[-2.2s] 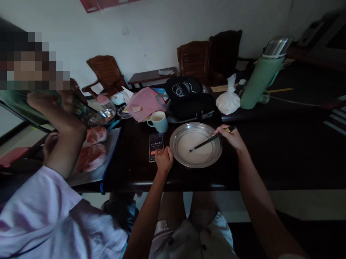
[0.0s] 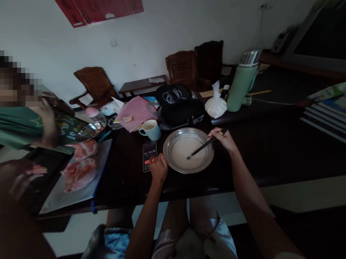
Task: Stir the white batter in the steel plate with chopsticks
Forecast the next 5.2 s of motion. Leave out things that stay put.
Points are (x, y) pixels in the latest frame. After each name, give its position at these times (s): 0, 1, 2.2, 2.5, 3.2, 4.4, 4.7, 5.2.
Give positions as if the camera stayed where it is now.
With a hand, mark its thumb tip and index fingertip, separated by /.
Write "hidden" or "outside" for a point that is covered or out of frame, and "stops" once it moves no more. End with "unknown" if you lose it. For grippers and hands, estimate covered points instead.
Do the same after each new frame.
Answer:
left hand: (162, 156)/(165, 160) (163, 162)/(165, 169) (156, 150)/(156, 154) (161, 151)/(162, 156) (163, 149)/(163, 155) (166, 164)/(168, 171) (167, 167)/(168, 172) (167, 165)/(170, 169)

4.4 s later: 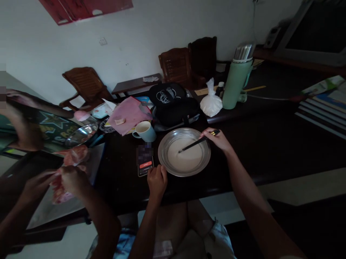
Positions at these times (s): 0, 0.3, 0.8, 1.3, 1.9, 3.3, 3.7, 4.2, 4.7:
pair of black chopsticks: (199, 142) (203, 144) (199, 142) (205, 138) (201, 144) (205, 142) (206, 140) (204, 143) (201, 144)
left hand: (162, 168)/(165, 175) (163, 171)/(165, 176) (163, 169)/(166, 173) (162, 167)/(161, 170) (161, 154)/(155, 156) (161, 168)/(164, 173) stops
right hand: (205, 132)/(202, 136) (205, 131)/(204, 136) (205, 132)/(203, 136) (207, 129)/(206, 134) (206, 131)/(205, 137) (209, 128)/(207, 133) (210, 128)/(208, 132) (207, 130)/(205, 135) (204, 132)/(203, 137)

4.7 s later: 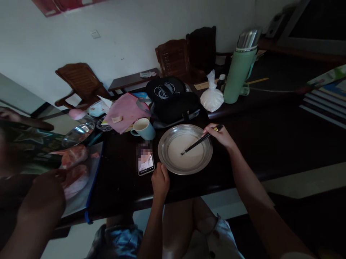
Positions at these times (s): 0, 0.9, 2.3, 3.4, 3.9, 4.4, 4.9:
pair of black chopsticks: (202, 140) (201, 137) (208, 135) (200, 139) (200, 135) (202, 134) (203, 133)
left hand: (162, 166)/(165, 171) (160, 157)/(163, 156) stops
right hand: (206, 127)/(204, 133) (206, 126)/(203, 130) (211, 123)/(208, 127) (205, 128)/(202, 132) (205, 127)/(203, 131) (206, 126)/(204, 130) (208, 125)/(205, 128)

